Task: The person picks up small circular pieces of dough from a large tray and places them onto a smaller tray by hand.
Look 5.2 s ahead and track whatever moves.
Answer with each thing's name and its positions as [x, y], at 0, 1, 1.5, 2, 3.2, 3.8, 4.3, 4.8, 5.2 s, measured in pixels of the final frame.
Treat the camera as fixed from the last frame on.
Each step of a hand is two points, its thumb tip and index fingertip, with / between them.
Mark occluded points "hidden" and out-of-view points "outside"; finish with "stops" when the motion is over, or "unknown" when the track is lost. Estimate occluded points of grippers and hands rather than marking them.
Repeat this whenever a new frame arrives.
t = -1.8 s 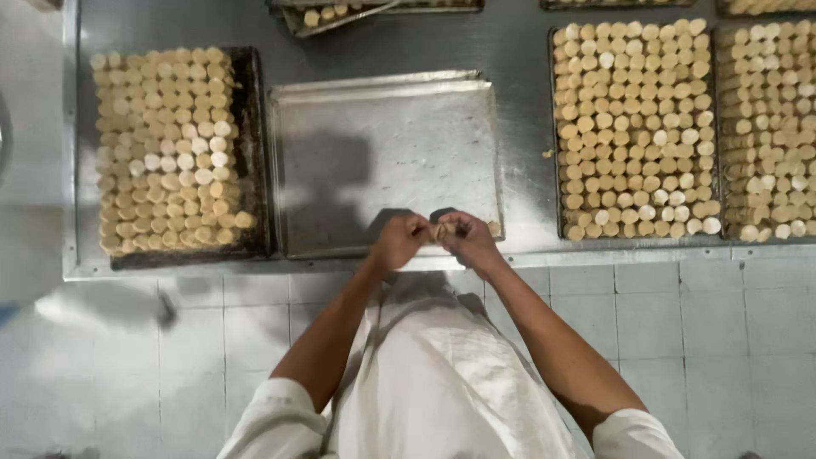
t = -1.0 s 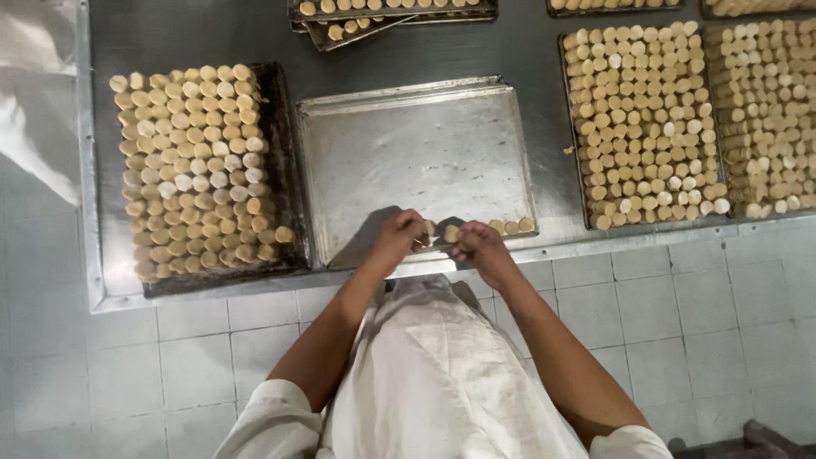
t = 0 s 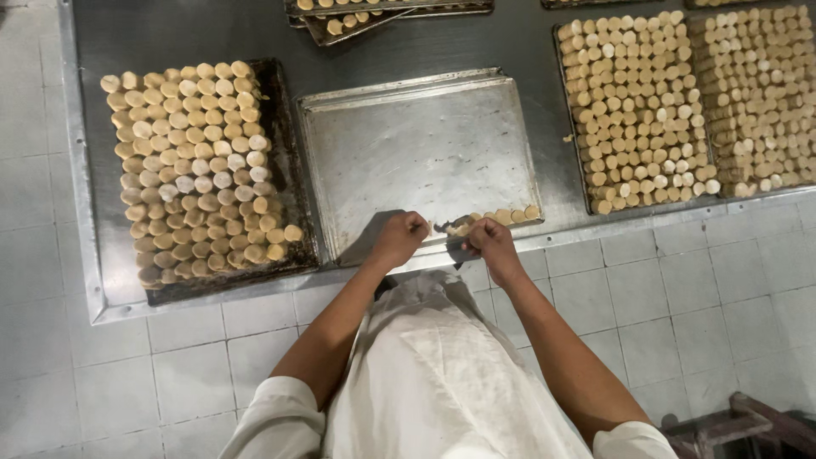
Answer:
stack of round dough pieces: [462, 229] [464, 223] [429, 226] [444, 229] [399, 241] hidden hidden hidden hidden
stack of round dough pieces: [292, 233] [292, 233] [292, 233] [292, 233] [292, 233] [292, 233] [292, 233] [264, 250] [287, 246]
left hand: [424, 230]/[424, 231] [443, 226]/[435, 221] [416, 232]/[413, 229] [413, 229]/[414, 227] [391, 244]/[385, 246] [350, 256]/[343, 246] [283, 316]/[278, 308] [284, 320]/[280, 311] [291, 324]/[288, 316]
right hand: [472, 230]/[472, 236] [476, 220]/[473, 224] [429, 231]/[426, 219] [450, 223]/[455, 218] [404, 247]/[406, 244] [355, 218]/[345, 232] [277, 250]/[256, 218] [245, 272]/[243, 241] [275, 261]/[266, 241]

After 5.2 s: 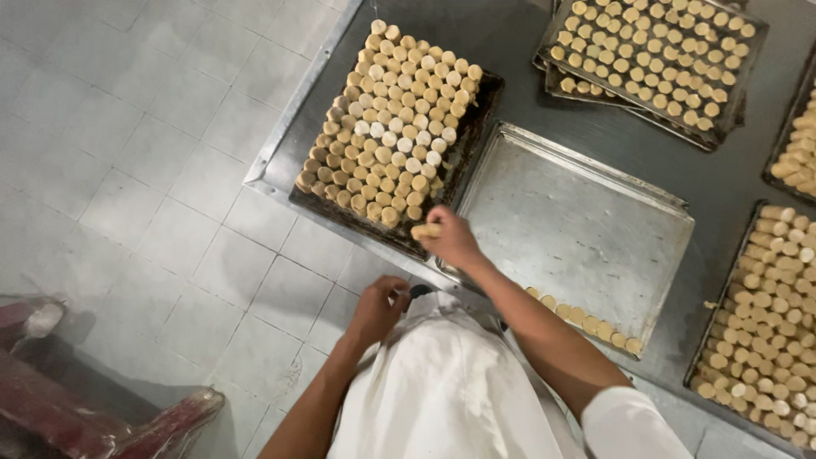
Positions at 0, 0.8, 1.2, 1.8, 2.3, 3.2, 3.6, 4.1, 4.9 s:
stack of round dough pieces: [426, 231] [489, 257] [487, 258] [488, 261] [495, 258] [496, 262] [517, 266] [532, 271] [530, 273]
left hand: [406, 295]/[406, 287] [457, 242]/[460, 243] [477, 259]/[472, 256] [468, 254]/[462, 255] [473, 242]/[466, 241] [504, 261]/[500, 258] [532, 265]/[527, 263] [517, 266]/[518, 263] [531, 265]/[527, 261]
right hand: [421, 239]/[424, 219] [497, 257]/[497, 248] [495, 261]/[495, 251] [494, 265]/[493, 252] [506, 258]/[504, 249] [519, 272]/[519, 260] [549, 271]/[546, 274] [567, 275]/[564, 273] [553, 279]/[555, 272]

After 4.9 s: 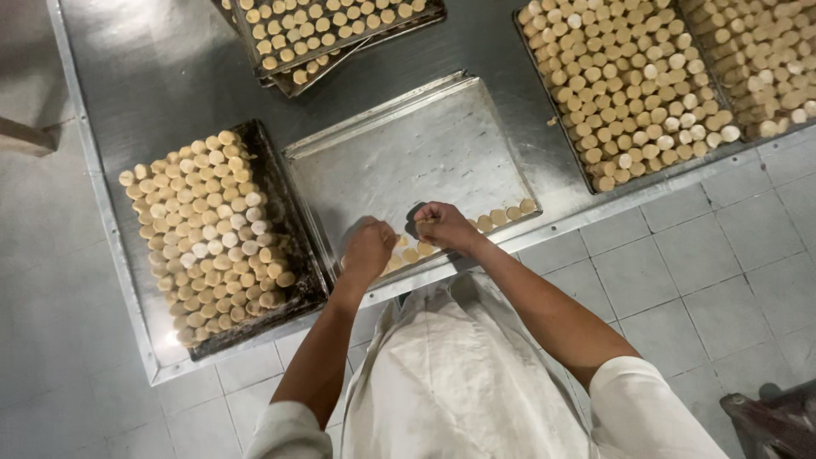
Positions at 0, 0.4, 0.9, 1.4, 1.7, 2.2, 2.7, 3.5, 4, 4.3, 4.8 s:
stack of round dough pieces: [423, 228] [402, 243] [426, 230] [443, 234] [438, 228] [449, 223] [464, 218] [503, 203] [528, 191] [556, 190] [553, 182]
left hand: [393, 237]/[389, 237] [383, 244]/[384, 236] [416, 228]/[414, 227] [406, 228]/[402, 231] [429, 224]/[426, 226] [439, 221]/[434, 219] [442, 211]/[439, 213] [494, 198]/[492, 201] [516, 189]/[508, 192] [527, 190]/[516, 189] [541, 180]/[538, 182]
right hand: [419, 230]/[418, 223] [408, 247]/[408, 242] [424, 231]/[417, 222] [440, 220]/[446, 218] [442, 225]/[446, 224] [456, 220]/[461, 221] [461, 217]/[468, 217] [513, 196]/[504, 191] [528, 194]/[525, 183] [552, 190]/[550, 182] [557, 177]/[559, 178]

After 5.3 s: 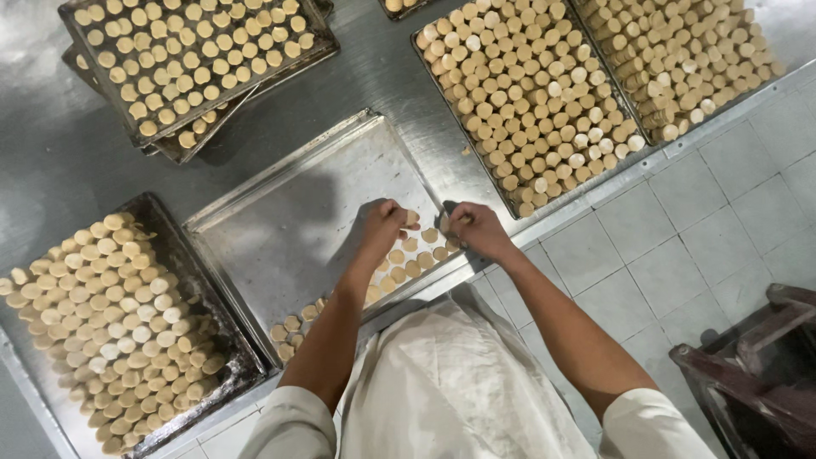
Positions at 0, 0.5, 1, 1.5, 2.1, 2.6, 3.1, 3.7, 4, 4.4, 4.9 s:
stack of round dough pieces: [447, 223] [442, 213] [431, 215] [410, 227] [382, 241] [367, 255] [350, 265] hidden hidden hidden hidden
stack of round dough pieces: [213, 363] [213, 363] [213, 363] [213, 363] [213, 363] [213, 363] [213, 363] [213, 363] [213, 363] [192, 343] [206, 316]
left hand: [403, 210]/[407, 214] [436, 219]/[433, 217] [422, 214]/[420, 213] [405, 227]/[406, 225] [367, 250]/[360, 251] [343, 262]/[338, 264] [330, 274]/[326, 274] [268, 322]/[269, 320] [204, 430]/[205, 432] outside/[210, 457] outside/[197, 456]
right hand: [450, 222]/[453, 223] [445, 218]/[441, 201] [433, 217]/[429, 205] [413, 226]/[408, 218] [387, 242]/[392, 237] [372, 251]/[376, 255] [351, 262]/[356, 270] [280, 287]/[278, 304] [168, 374]/[159, 354] [163, 394]/[141, 374] [163, 361]/[158, 359]

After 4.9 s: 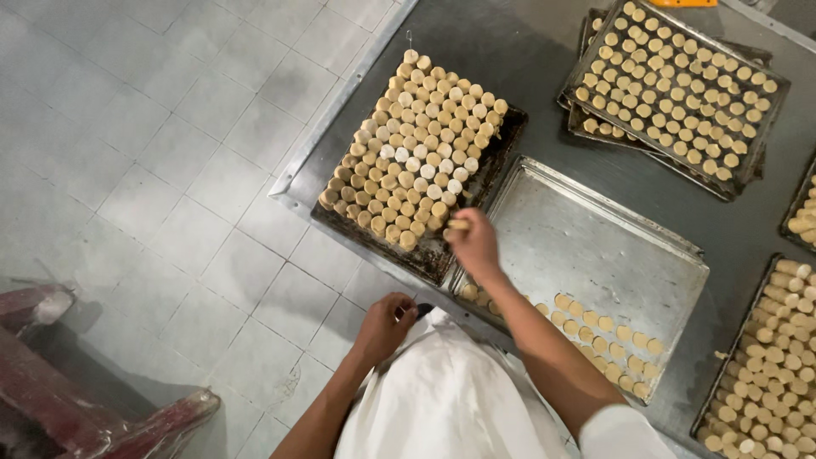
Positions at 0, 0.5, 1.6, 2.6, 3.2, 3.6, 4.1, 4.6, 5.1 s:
stack of round dough pieces: [458, 224] [459, 241] [504, 280] [528, 290] [560, 309] [552, 299] [530, 275] [510, 258] [516, 274]
left hand: [415, 309]/[413, 306] [436, 272]/[434, 270] [514, 278]/[512, 276] [530, 282]/[519, 281] [572, 306]/[562, 301] [565, 286]/[559, 285] [549, 279]/[545, 279] [524, 261]/[517, 262] [507, 254]/[503, 252]
right hand: [454, 229]/[454, 224] [448, 248]/[455, 238] [519, 283]/[518, 285] [552, 295]/[547, 300] [591, 314]/[584, 316] [582, 313]/[582, 296] [550, 290]/[552, 270] [529, 264]/[526, 268] [539, 270]/[539, 267]

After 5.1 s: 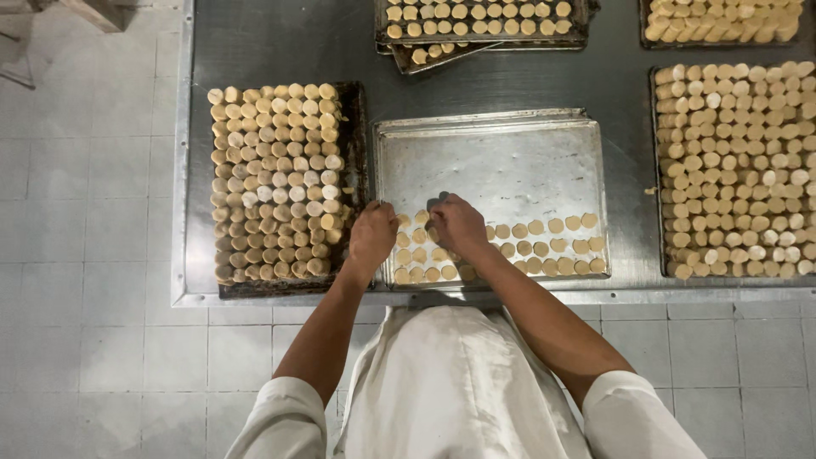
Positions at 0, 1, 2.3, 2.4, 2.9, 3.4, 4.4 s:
stack of round dough pieces: [432, 223] [444, 218] [442, 218] [450, 221] [459, 221] [489, 212] [531, 214]
left hand: [394, 218]/[390, 218] [437, 216]/[437, 214] [420, 211]/[415, 213] [421, 212]/[411, 214] [429, 213]/[426, 216] [484, 215]/[477, 212] [527, 212]/[523, 212]
right hand: [432, 215]/[431, 212] [448, 216]/[445, 207] [446, 214]/[447, 219] [448, 214]/[448, 219] [457, 219]/[465, 218] [493, 218]/[492, 202] [534, 219]/[542, 211]

